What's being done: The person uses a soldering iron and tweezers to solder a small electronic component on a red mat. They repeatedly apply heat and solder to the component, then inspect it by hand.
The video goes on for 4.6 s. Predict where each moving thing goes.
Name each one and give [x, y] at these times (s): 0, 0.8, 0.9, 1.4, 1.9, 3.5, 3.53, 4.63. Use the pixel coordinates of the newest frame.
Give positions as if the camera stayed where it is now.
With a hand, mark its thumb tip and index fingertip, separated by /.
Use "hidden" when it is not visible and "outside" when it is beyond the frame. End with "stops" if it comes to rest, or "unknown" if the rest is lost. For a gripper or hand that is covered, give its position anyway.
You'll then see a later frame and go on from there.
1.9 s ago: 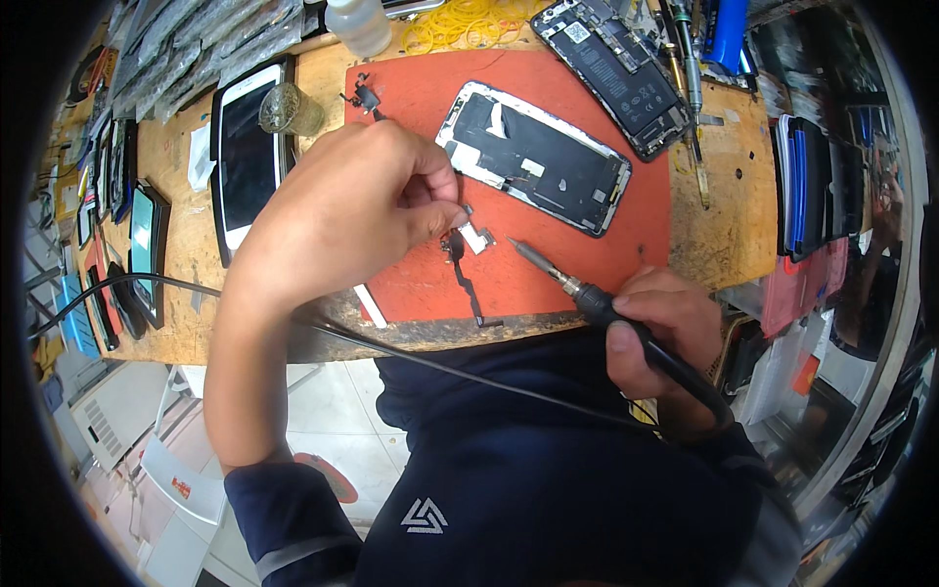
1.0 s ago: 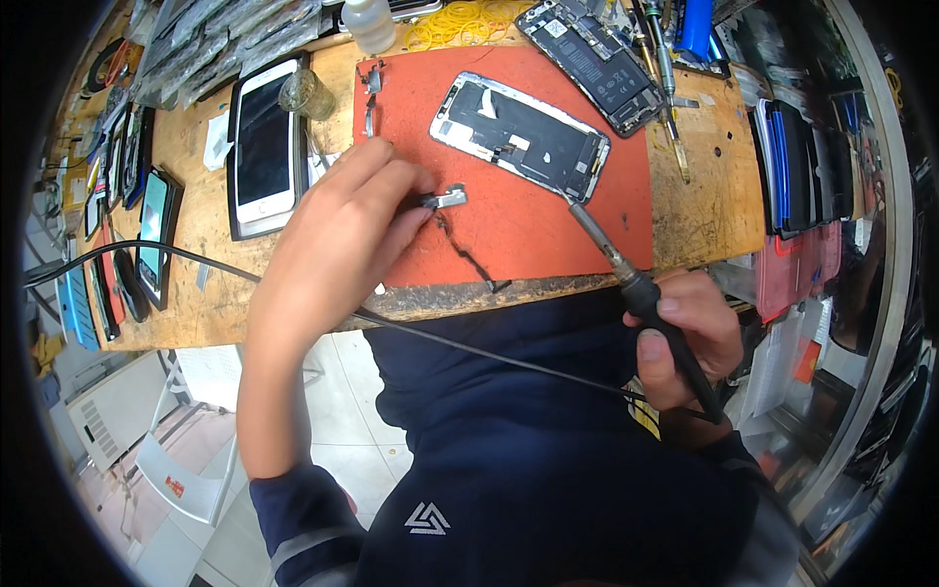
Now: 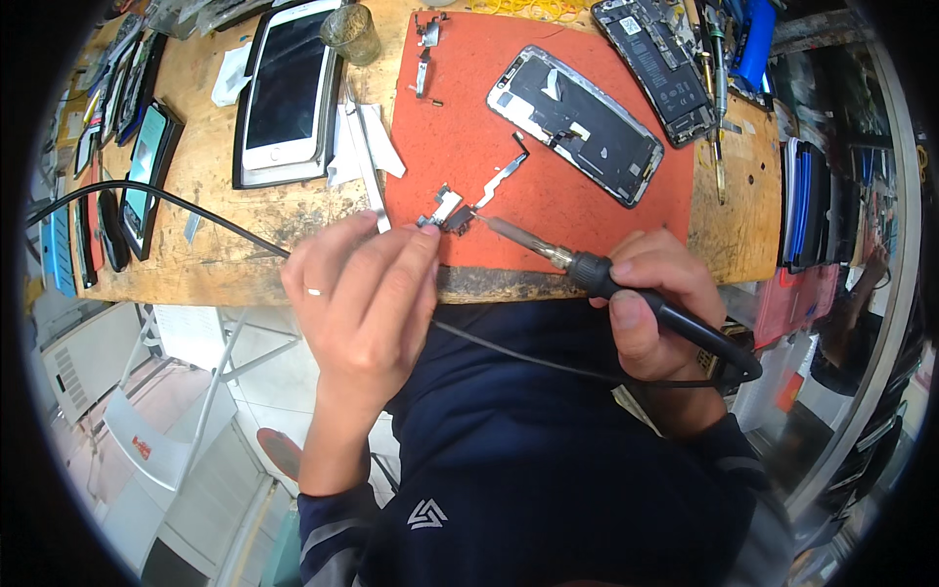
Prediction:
black-handled soldering iron: [599, 276] [567, 268] [567, 268] [567, 270] stops
left hand: [417, 261]/[429, 235] [435, 268]/[442, 240] [433, 268]/[441, 245] [425, 268]/[440, 241] stops
right hand: [597, 299]/[613, 268] [571, 287]/[580, 257] [571, 287]/[580, 257] [571, 289]/[577, 259] stops

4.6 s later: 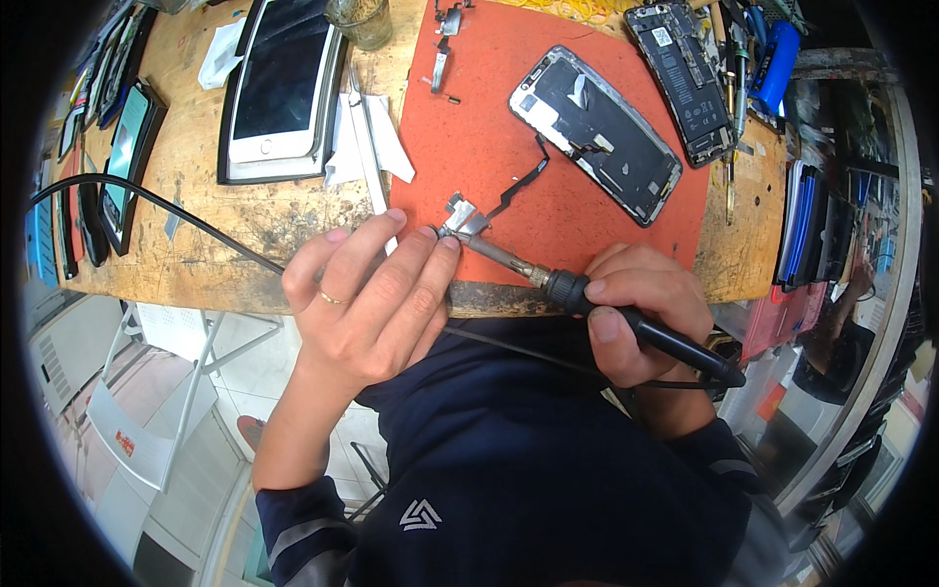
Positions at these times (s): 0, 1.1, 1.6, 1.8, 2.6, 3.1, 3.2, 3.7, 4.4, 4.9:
black-handled soldering iron: [580, 295] [579, 293] [581, 293] [580, 292] [583, 293] [643, 323] [634, 319] [631, 322] [658, 310] [601, 274]
metal tweezers: [367, 151] [367, 151] [367, 151] [367, 151] [367, 151] [367, 151] [367, 151] [249, 298] [350, 341] [377, 343]
right hand: [581, 312]/[592, 286] [581, 305]/[593, 279] [581, 307]/[592, 280] [580, 306]/[592, 281] [587, 310]/[599, 285] [642, 340]/[661, 317] [644, 342]/[658, 320] [635, 342]/[651, 321] [639, 324]/[668, 282] [587, 281]/[600, 250]

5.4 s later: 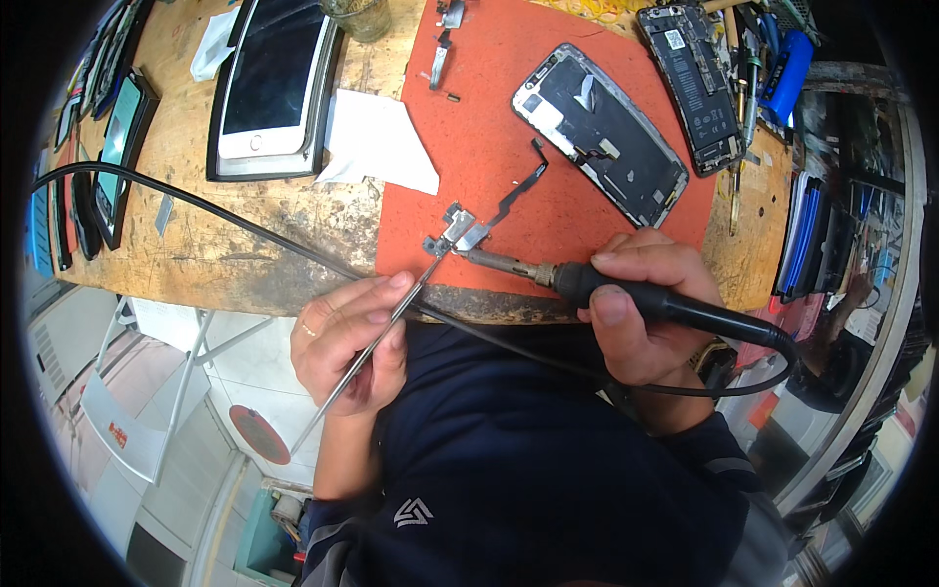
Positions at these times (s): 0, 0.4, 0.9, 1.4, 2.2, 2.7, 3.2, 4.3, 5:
black-handled soldering iron: [599, 289] [599, 289] [597, 291] [596, 301] [592, 302] stops

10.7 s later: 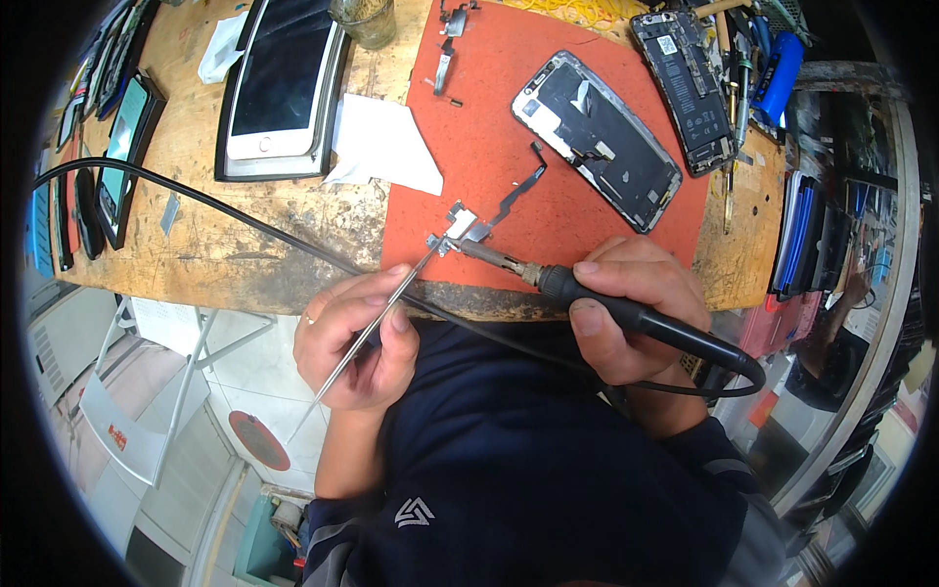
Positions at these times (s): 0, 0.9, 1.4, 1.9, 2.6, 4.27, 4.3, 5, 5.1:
black-handled soldering iron: [581, 295] [587, 286] [585, 286] [598, 290] [794, 363] hidden hidden hidden hidden
metal tweezers: [364, 338] [363, 338] [363, 338] [361, 338] [178, 233] [212, 60] stops
left hand: [404, 302]/[374, 298] [403, 302]/[373, 300] [405, 299]/[375, 296] [401, 299]/[372, 295] [172, 198]/[159, 165] [211, 272]/[223, 284] [233, 267]/[242, 284] [292, 267]/[291, 260] [293, 245]/[288, 230]
right hand: [559, 304]/[579, 268] [567, 297]/[585, 260] [565, 299]/[583, 259] [581, 302]/[606, 261] [781, 450]/[813, 370] unknown

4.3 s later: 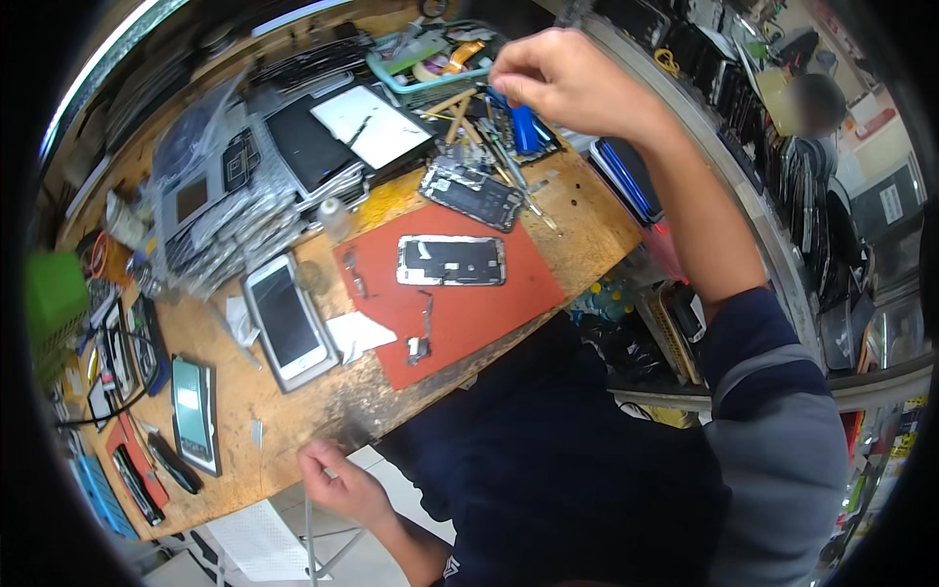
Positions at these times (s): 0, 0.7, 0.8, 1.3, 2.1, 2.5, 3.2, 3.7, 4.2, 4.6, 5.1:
left hand: [313, 446]/[323, 456] [348, 424]/[346, 422] [343, 407]/[336, 400] [315, 378]/[324, 382] [261, 420]/[305, 431] [264, 430]/[287, 427] [277, 420]/[290, 427] [270, 419]/[286, 426] [346, 422]/[344, 416] [436, 390]/[424, 364] [430, 393]/[419, 367]
right hand: [475, 77]/[476, 72] [439, 80]/[437, 79] [426, 122]/[422, 120] [322, 370]/[340, 373] [268, 421]/[273, 408] [154, 272]/[158, 264] [152, 238]/[145, 242] [143, 245]/[135, 249] [309, 309]/[298, 305] [432, 345]/[419, 340] [426, 345]/[415, 341]

